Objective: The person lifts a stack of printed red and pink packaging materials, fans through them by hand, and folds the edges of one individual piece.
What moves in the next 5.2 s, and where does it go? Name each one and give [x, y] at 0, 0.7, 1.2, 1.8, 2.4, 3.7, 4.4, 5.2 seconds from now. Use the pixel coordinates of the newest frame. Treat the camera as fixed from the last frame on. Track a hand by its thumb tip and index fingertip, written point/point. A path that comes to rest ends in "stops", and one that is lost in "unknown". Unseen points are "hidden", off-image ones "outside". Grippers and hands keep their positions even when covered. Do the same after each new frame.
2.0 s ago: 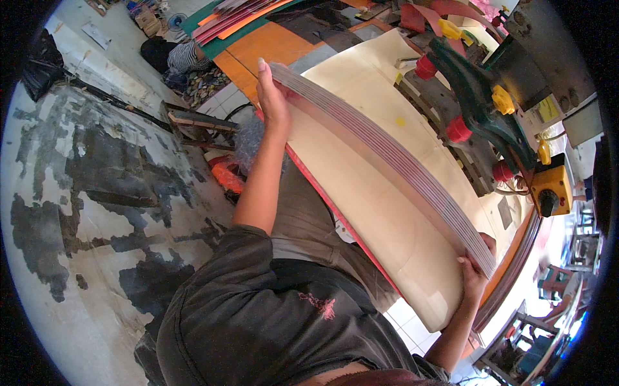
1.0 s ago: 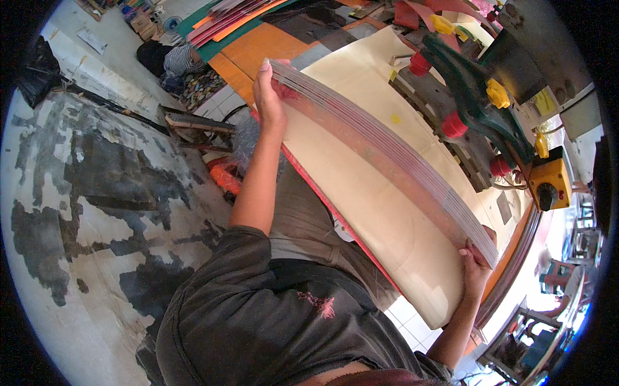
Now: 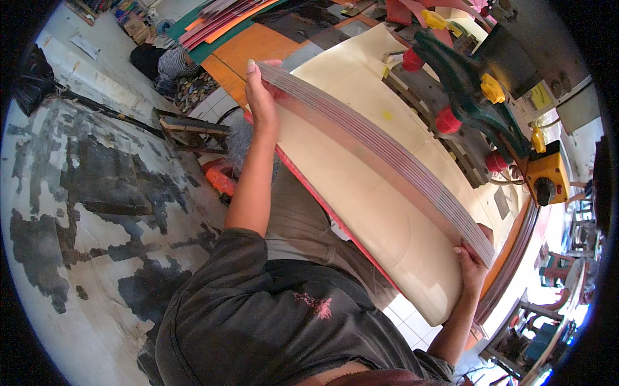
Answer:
thick stack of red printed packaging strips: [385, 150] [385, 161] [370, 175] [398, 115] [567, 228] [558, 287] [556, 280] [551, 280]
left hand: [248, 64]/[278, 62] [236, 66]/[265, 69] [283, 7]/[287, 28] outside unknown
right hand: [454, 247]/[474, 227] [449, 269]/[467, 253] [429, 295]/[444, 272] [446, 309]/[454, 275] [458, 331]/[467, 301] [499, 335]/[503, 325] [501, 335]/[502, 323] [497, 334]/[473, 334]

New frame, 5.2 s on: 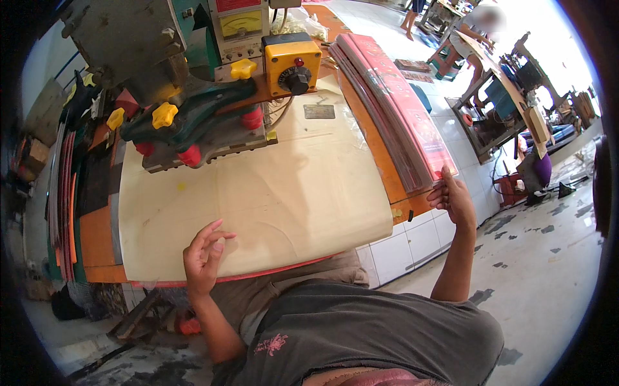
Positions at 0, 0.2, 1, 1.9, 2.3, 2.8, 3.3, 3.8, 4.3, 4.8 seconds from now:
thick stack of red printed packaging strips: [401, 101] [398, 98] [401, 102] [344, 94] stops
left hand: [220, 242]/[219, 222] [219, 241]/[219, 222] [221, 237]/[219, 221] [223, 236]/[221, 218] [225, 235]/[223, 216] [225, 232]/[223, 215] [186, 237]/[182, 228] [143, 253]/[144, 245] [67, 290]/[76, 289] [61, 273]/[67, 273]
right hand: [448, 164]/[435, 188] [446, 162]/[436, 189] [386, 86]/[405, 72] [374, 83]/[388, 64] [366, 120]/[370, 106] [271, 198]/[272, 196] [195, 221]/[191, 214] [161, 214]/[160, 203] stops

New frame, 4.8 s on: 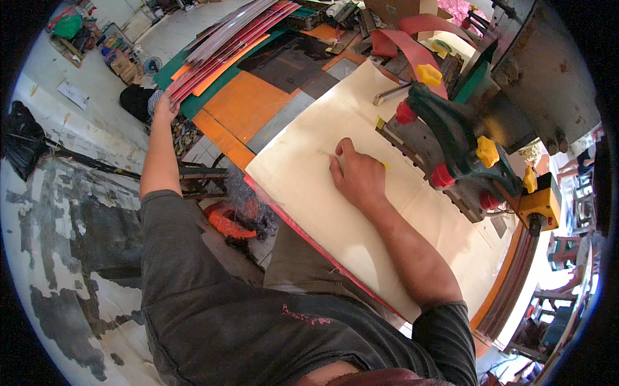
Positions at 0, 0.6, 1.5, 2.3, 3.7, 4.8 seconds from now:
thin stack of red printed packaging strips: [230, 53] [235, 53] [233, 53] [251, 86] [299, 152] [295, 122]
left hand: [168, 85]/[173, 89] [176, 89]/[181, 92] [186, 92]/[189, 86] [215, 133]/[220, 128] [235, 221]/[249, 197] [272, 188]/[269, 165]
right hand: [334, 161]/[344, 154] [337, 162]/[347, 155] [334, 160]/[344, 153] [330, 156]/[340, 151] [316, 163]/[308, 151] [310, 169]/[308, 135]

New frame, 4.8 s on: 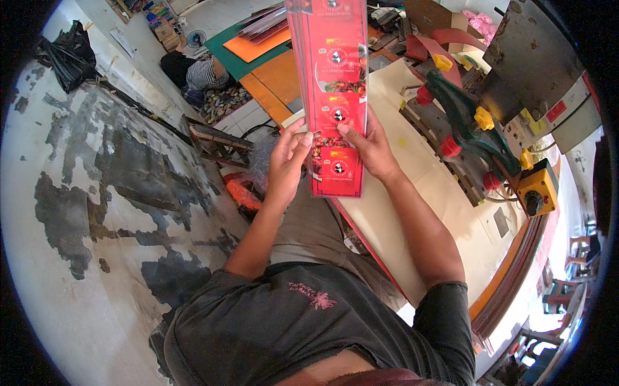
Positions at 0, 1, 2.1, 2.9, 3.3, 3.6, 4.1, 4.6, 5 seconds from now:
thin stack of red printed packaging strips: [334, 92] [342, 71] [291, 45] [297, 64] [298, 76] [299, 69] [307, 83] [323, 97] [319, 96]
left hand: [306, 136]/[306, 120] [333, 98]/[330, 81] [288, 61]/[284, 47] [274, 77]/[266, 66] [291, 78]/[281, 71] [288, 70]/[279, 67] [300, 74]/[301, 83] [320, 85]/[319, 95] [322, 85]/[315, 82]
right hand: [342, 125]/[344, 101] [358, 108]/[360, 85] [321, 149]/[336, 110] [322, 146]/[337, 110] [323, 146]/[336, 113] [326, 143]/[338, 114] [333, 136]/[340, 115] [331, 137]/[335, 119] [329, 137]/[334, 123]

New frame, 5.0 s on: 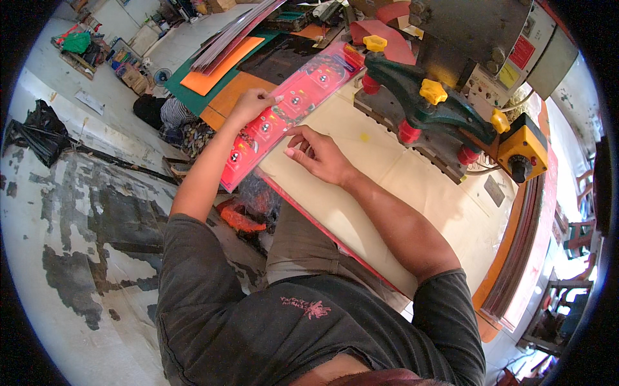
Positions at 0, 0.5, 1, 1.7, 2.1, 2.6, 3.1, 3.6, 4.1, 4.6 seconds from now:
left hand: [279, 100]/[274, 98] [305, 117]/[296, 90] [310, 115]/[298, 87] [312, 109]/[300, 85] [310, 111]/[296, 87] [308, 110]/[295, 87] [309, 106]/[295, 84] [305, 101]/[291, 83] stops
right hand: [289, 152]/[293, 137] [292, 150]/[293, 136] [292, 149]/[294, 138] [292, 147]/[295, 146] [294, 146]/[297, 147] stops

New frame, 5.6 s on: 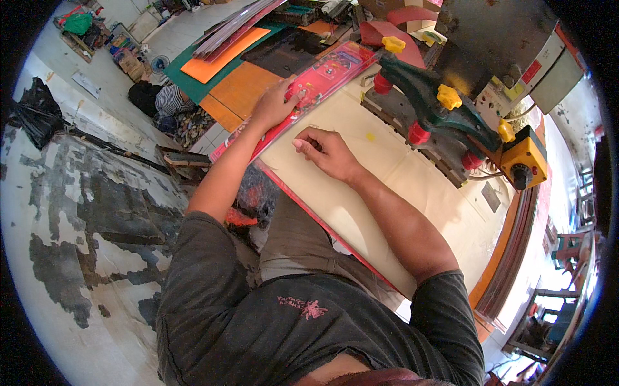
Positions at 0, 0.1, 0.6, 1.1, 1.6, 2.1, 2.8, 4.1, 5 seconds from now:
left hand: [301, 94]/[292, 77] [301, 95]/[291, 77] [299, 95]/[289, 80] [299, 95]/[290, 80] [273, 77]/[273, 76] [216, 64]/[225, 68] [206, 51]/[213, 51] [215, 47]/[219, 43] [221, 39]/[229, 34]

